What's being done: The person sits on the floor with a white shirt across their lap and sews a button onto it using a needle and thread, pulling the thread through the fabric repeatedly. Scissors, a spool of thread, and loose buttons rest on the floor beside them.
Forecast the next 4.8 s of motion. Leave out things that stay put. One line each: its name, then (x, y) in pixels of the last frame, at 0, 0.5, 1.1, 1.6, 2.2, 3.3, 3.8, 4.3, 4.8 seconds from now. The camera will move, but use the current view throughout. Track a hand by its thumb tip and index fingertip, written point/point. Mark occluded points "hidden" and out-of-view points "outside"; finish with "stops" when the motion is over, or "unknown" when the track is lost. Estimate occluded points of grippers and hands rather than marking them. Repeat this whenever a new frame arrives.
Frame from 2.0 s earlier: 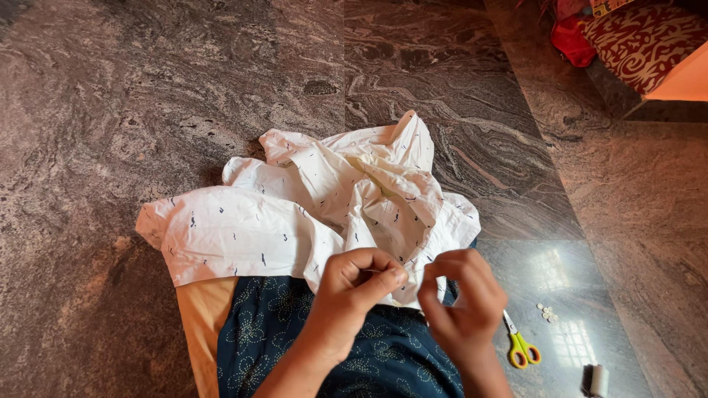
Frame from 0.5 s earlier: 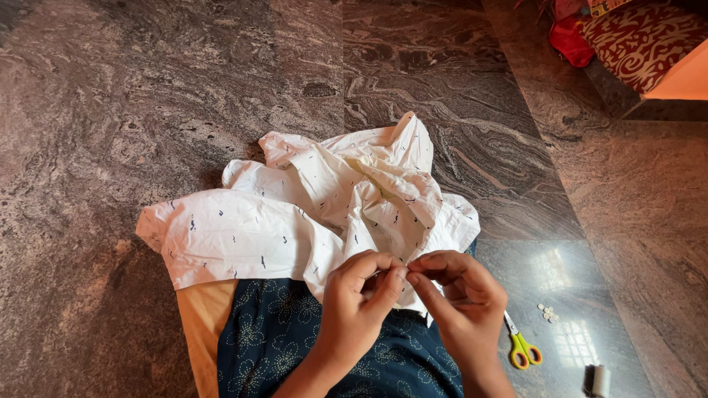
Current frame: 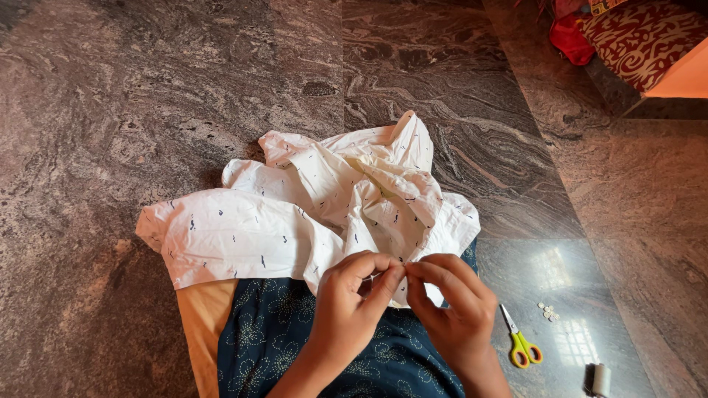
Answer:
yellow-handled scissors: (519, 341) (519, 341) (519, 341) (519, 341) (519, 341) (515, 303) (508, 308) (517, 249) (431, 287)
needle with white thread: (402, 269) (404, 268) (399, 255) (382, 238) (393, 213) (442, 242) (435, 254) (433, 262) (421, 254)
left hand: (398, 272)/(398, 271) (398, 261)/(397, 260) (409, 250)/(405, 260) (406, 234)/(404, 243) (412, 209)/(412, 217) (418, 222)/(419, 221) (409, 239)/(409, 234) (409, 253)/(410, 253) (411, 256)/(414, 253)
right hand: (413, 276)/(416, 264) (411, 276)/(420, 264) (426, 258)/(429, 250) (439, 245)/(446, 220) (429, 215)/(432, 204) (517, 320)/(526, 313) (504, 319)/(519, 305) (505, 275)/(515, 245) (408, 348)/(419, 277)

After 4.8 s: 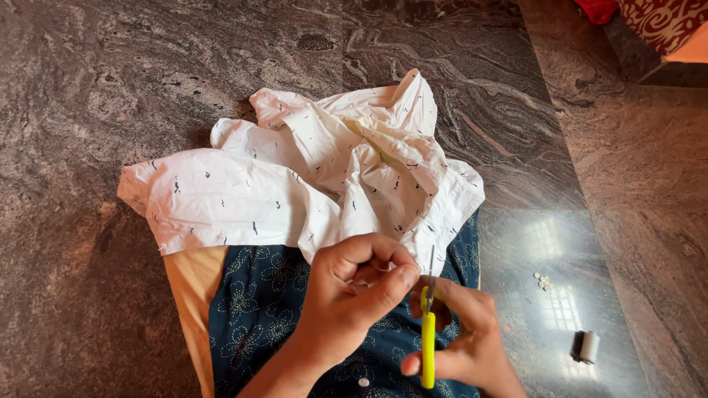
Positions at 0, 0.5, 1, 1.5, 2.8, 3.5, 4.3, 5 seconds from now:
yellow-handled scissors: (428, 315) (426, 314) (481, 294) (507, 301) (523, 312) stops
needle with white thread: (417, 272) (420, 276) (427, 283) (438, 291) (408, 289) (476, 306) (460, 350) (460, 350)
left hand: (406, 275)/(409, 270) (414, 278)/(415, 276) (412, 275)/(411, 273) (396, 268)/(397, 271) (343, 279)/(348, 270) (369, 296)/(372, 292) (417, 324)/(433, 277) (365, 304)/(353, 246)
right hand: (399, 369)/(414, 285) (398, 362)/(413, 290) (447, 335)/(465, 263) (503, 309)/(506, 307) (530, 264)/(518, 256) (674, 295)/(669, 274) (571, 287)/(573, 276) (539, 278)/(550, 267)

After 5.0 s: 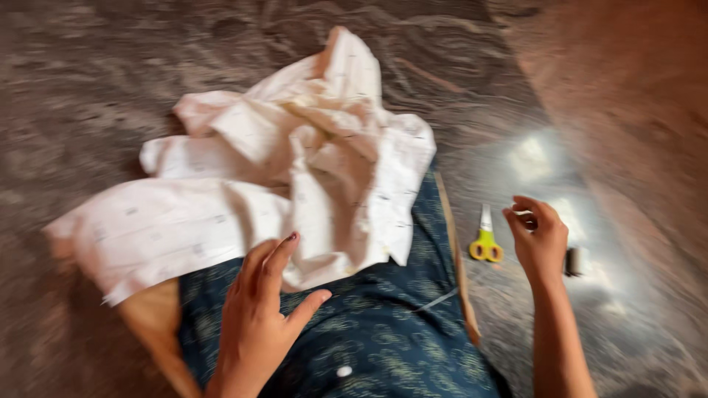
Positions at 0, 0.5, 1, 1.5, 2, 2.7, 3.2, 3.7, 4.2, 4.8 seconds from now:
white patterned shirt: (271, 177) (276, 173) (285, 139) (253, 159) (281, 162) (282, 168) (282, 171) (281, 172) (282, 171) (282, 164)
left hand: (321, 293)/(289, 242) (268, 235)/(277, 233) (89, 176)/(91, 172) (6, 278)/outside (82, 308)/(93, 301) (355, 203)/(364, 203) (352, 212)/(364, 211) (352, 213)/(365, 210) (352, 213)/(366, 212) (334, 216)/(338, 207)
right hand: (504, 210)/(513, 196) (417, 194)/(416, 187) (498, 98)/(497, 94) (463, 90)/(466, 87) (412, 190)/(409, 173) (384, 210)/(382, 198) (368, 215)/(370, 202) (394, 215)/(399, 207) (478, 196)/(471, 206) (707, 222)/(677, 195)

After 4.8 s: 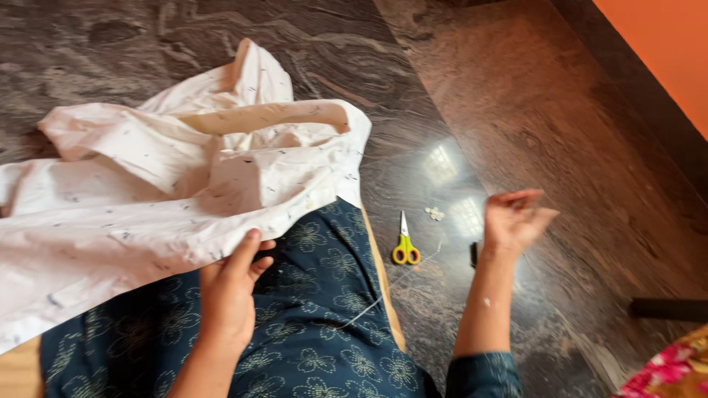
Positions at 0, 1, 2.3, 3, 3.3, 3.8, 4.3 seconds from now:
white patterned shirt: (194, 182) (175, 192) (168, 193) (165, 189) (161, 186) (161, 186) (182, 184)
small white button: hidden (442, 211) (280, 229) hidden hidden hidden hidden
left hand: (254, 235)/(258, 225) (260, 233)/(264, 226) (273, 234)/(284, 228) (276, 228)/(284, 222) (277, 228)/(290, 224) (277, 230)/(285, 225) (263, 240)/(260, 237)
right hand: (562, 211)/(541, 191) (437, 202)/(440, 200) (297, 237)/(290, 223) (295, 232)/(296, 222) (297, 234)/(296, 220) (291, 237)/(292, 221) (400, 236)/(404, 207)

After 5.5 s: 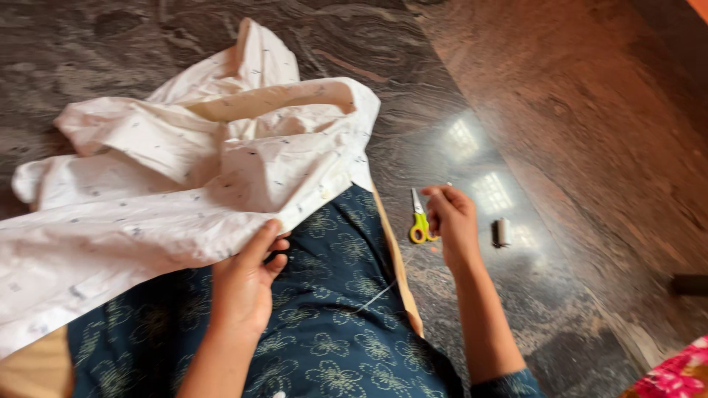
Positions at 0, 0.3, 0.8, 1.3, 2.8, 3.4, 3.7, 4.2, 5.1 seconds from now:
white patterned shirt: (199, 177) (180, 186) (167, 186) (166, 189) (174, 183) (171, 182) (170, 181) (167, 184) (165, 185)
needle with white thread: (389, 286) (317, 264) (294, 278) (254, 280) (197, 301) (149, 322) (123, 331) (114, 331) (87, 362)
small white button: (278, 224) (286, 224) (289, 221) (293, 217) stops
left hand: (273, 227)/(270, 222) (277, 227)/(279, 223) (282, 223)/(284, 220) (286, 222)/(292, 221) (285, 221)/(282, 222) (287, 220)/(284, 225) (288, 220)/(290, 224) stops
right hand: (430, 195)/(422, 198) (364, 265)/(362, 261) (365, 217)/(373, 210) (360, 219)/(358, 217) (302, 243)/(297, 234) (308, 234)/(303, 230) stops

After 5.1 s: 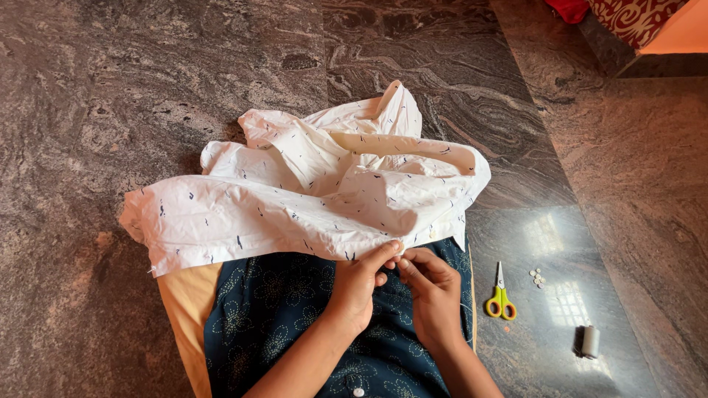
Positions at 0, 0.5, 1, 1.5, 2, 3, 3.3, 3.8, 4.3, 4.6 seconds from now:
needle with white thread: (398, 258) (403, 256) (403, 253) (409, 253) (413, 250) (396, 243) (403, 263) (541, 256) (405, 255) (437, 245)
right hand: (402, 265)/(400, 256) (406, 263)/(407, 256) (407, 257)/(407, 250) (414, 258)/(413, 252) (416, 255)/(423, 242) (409, 248)/(401, 242) (417, 283)/(413, 287) outside (408, 265)/(409, 254) (462, 249)/(460, 246)

